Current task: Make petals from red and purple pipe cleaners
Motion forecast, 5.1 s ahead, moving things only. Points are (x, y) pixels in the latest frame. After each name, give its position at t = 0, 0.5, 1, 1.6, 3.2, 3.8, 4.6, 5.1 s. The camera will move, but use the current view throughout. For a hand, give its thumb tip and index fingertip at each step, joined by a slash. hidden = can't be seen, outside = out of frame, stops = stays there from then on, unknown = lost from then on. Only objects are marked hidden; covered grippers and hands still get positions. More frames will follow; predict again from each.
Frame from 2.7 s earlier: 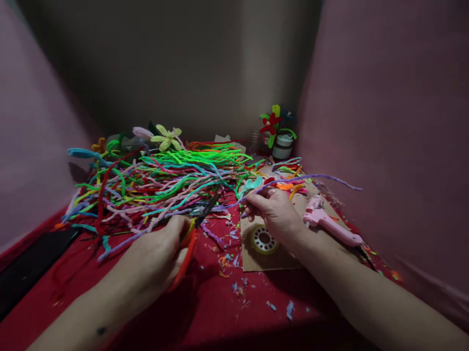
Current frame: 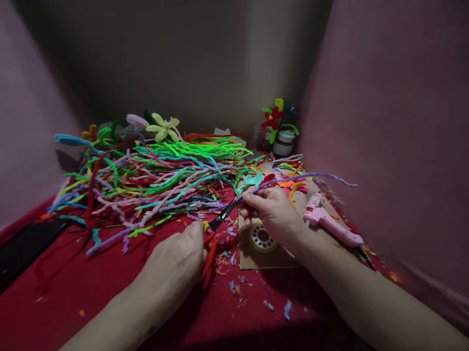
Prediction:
purple pipe cleaner: (297, 178) (295, 179) (298, 181) (269, 188) (322, 174) (323, 176) (315, 168) (311, 169)
scissors with red and yellow handles: (214, 225) (214, 226) (211, 236) (213, 204) (206, 204) (216, 215) stops
left hand: (198, 244)/(199, 245) (200, 244)/(202, 247) (194, 255)/(197, 254) (225, 231)/(212, 217) (205, 223)/(197, 212) (204, 235)/(204, 223) (202, 233)/(203, 228) (203, 234)/(204, 231)
right hand: (241, 195)/(242, 206) (240, 196)/(242, 207) (240, 198)/(243, 205) (233, 209)/(236, 217) (242, 194)/(240, 202) (250, 186)/(246, 190) (247, 190)/(243, 199) (245, 192)/(244, 200)

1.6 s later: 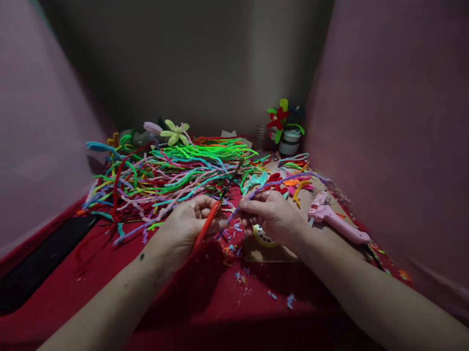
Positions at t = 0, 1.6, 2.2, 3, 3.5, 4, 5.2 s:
purple pipe cleaner: (271, 185) (322, 171) (322, 172) (315, 166) (311, 166) (303, 167) (264, 175)
scissors with red and yellow handles: (221, 200) (214, 201) (224, 211) (224, 211) (224, 213) (224, 214) (218, 195)
left hand: (231, 225)/(220, 212) (214, 218)/(207, 208) (213, 230)/(212, 218) (211, 227)/(212, 224) (212, 229)/(213, 226) (211, 227)/(213, 227) (234, 219)/(225, 217)
right hand: (238, 204)/(241, 212) (246, 191)/(245, 199) (253, 183)/(250, 187) (250, 187)/(248, 196) (249, 189)/(248, 197) (248, 192)/(248, 198) (234, 212)/(235, 214)

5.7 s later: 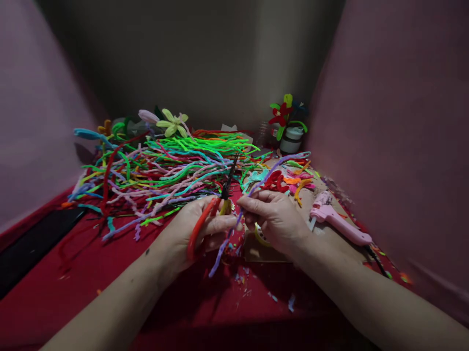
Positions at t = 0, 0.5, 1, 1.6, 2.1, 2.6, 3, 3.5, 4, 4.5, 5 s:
purple pipe cleaner: (248, 198) (233, 212) (228, 225) (226, 228) (211, 210) (218, 210) (220, 205) (217, 204) stops
scissors with red and yellow handles: (224, 195) (221, 193) (224, 199) (221, 205) (207, 204) (234, 223) (223, 210) (222, 210) (222, 210) stops
left hand: (239, 221)/(219, 222) (229, 216)/(216, 223) (235, 227)/(216, 232) (232, 231)/(212, 228) (211, 221)/(199, 211) (219, 243)/(213, 232) (208, 225)/(206, 228) (206, 225)/(206, 229) (197, 224)/(203, 227) stops
right hand: (241, 199)/(246, 210) (249, 189)/(252, 198) (263, 176)/(261, 179) (270, 172)/(265, 172) (267, 172)/(267, 173) (261, 178)/(258, 174) (262, 178)/(258, 176) (262, 177)/(255, 176) (258, 180)/(253, 179) (257, 182)/(252, 180) (255, 185)/(249, 183)

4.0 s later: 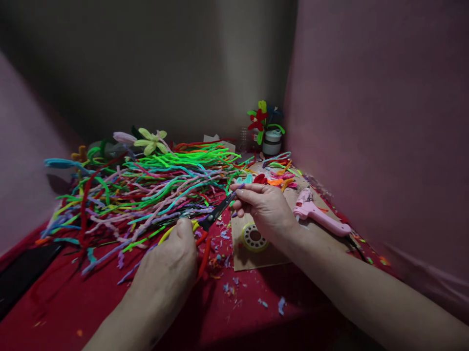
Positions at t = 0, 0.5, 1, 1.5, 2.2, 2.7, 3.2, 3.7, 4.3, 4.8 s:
purple pipe cleaner: (194, 219) (193, 220) (194, 219) (190, 208) (197, 199) (215, 202) (219, 214) (217, 209) (202, 198) (196, 197)
scissors with red and yellow handles: (206, 223) (206, 226) (204, 226) (203, 243) stops
left hand: (182, 242)/(188, 244) (183, 243)/(190, 244) (180, 244)/(189, 245) (187, 255)/(192, 252) (184, 197)/(188, 197) (212, 198)/(220, 204) (222, 197)/(225, 196) (219, 200)/(218, 206) (217, 199)/(219, 202) (215, 200)/(221, 201)
right hand: (235, 190)/(231, 189) (234, 192)/(230, 190) (233, 196)/(227, 194) (250, 177)/(249, 174) (247, 177)/(248, 177) (232, 191)/(226, 198) (218, 208)/(217, 221) (227, 197)/(226, 207) (217, 212)/(222, 216) (215, 214)/(220, 221)

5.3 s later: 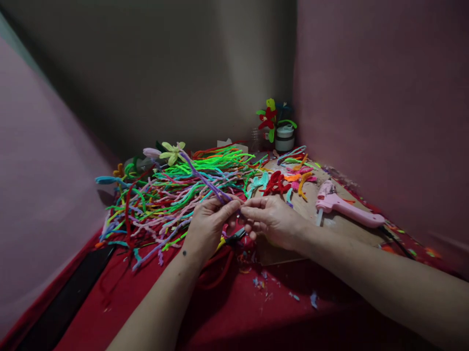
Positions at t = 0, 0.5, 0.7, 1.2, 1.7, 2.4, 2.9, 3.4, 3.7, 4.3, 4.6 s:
purple pipe cleaner: (218, 192) (226, 193) (226, 193) (222, 192) (225, 190) (230, 193) (221, 196) (229, 200) (231, 201) (245, 210) (233, 207)
left hand: (241, 203)/(244, 206) (243, 206)/(238, 220) (242, 205)/(241, 212) (237, 201)/(233, 199) (238, 205)/(238, 200) (244, 207)/(237, 214) (234, 201)/(228, 208) (243, 206)/(235, 214) (240, 206)/(238, 215) (237, 213)/(244, 213) (240, 222)/(232, 231)
right hand: (239, 214)/(241, 216) (241, 217)/(244, 229) (240, 219)/(243, 230) (240, 212)/(245, 220) (241, 219)/(247, 227) (243, 218)/(250, 227) (240, 223)/(245, 230) (241, 216)/(242, 220) (242, 215)/(244, 220) (247, 217)/(249, 223) (243, 224)/(248, 232)

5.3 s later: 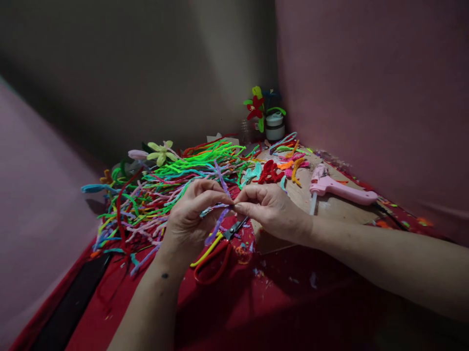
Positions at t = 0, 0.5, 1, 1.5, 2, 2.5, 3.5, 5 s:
purple pipe cleaner: (226, 200) (220, 200) (226, 205) (231, 223) (231, 214) (232, 211) (235, 200) (233, 192)
left hand: (230, 212)/(233, 205) (226, 202)/(220, 211) (229, 219)/(213, 230) (232, 227)/(225, 235) (229, 214)/(230, 219) (229, 209)/(235, 210) (247, 216)/(244, 217) (241, 214)/(239, 212)
right hand: (236, 209)/(237, 215) (230, 210)/(235, 219) (243, 218)/(242, 222) (235, 217)/(239, 225) (235, 220)/(235, 234) (234, 219)/(234, 225) (236, 201)/(240, 200) (239, 192)/(246, 193)

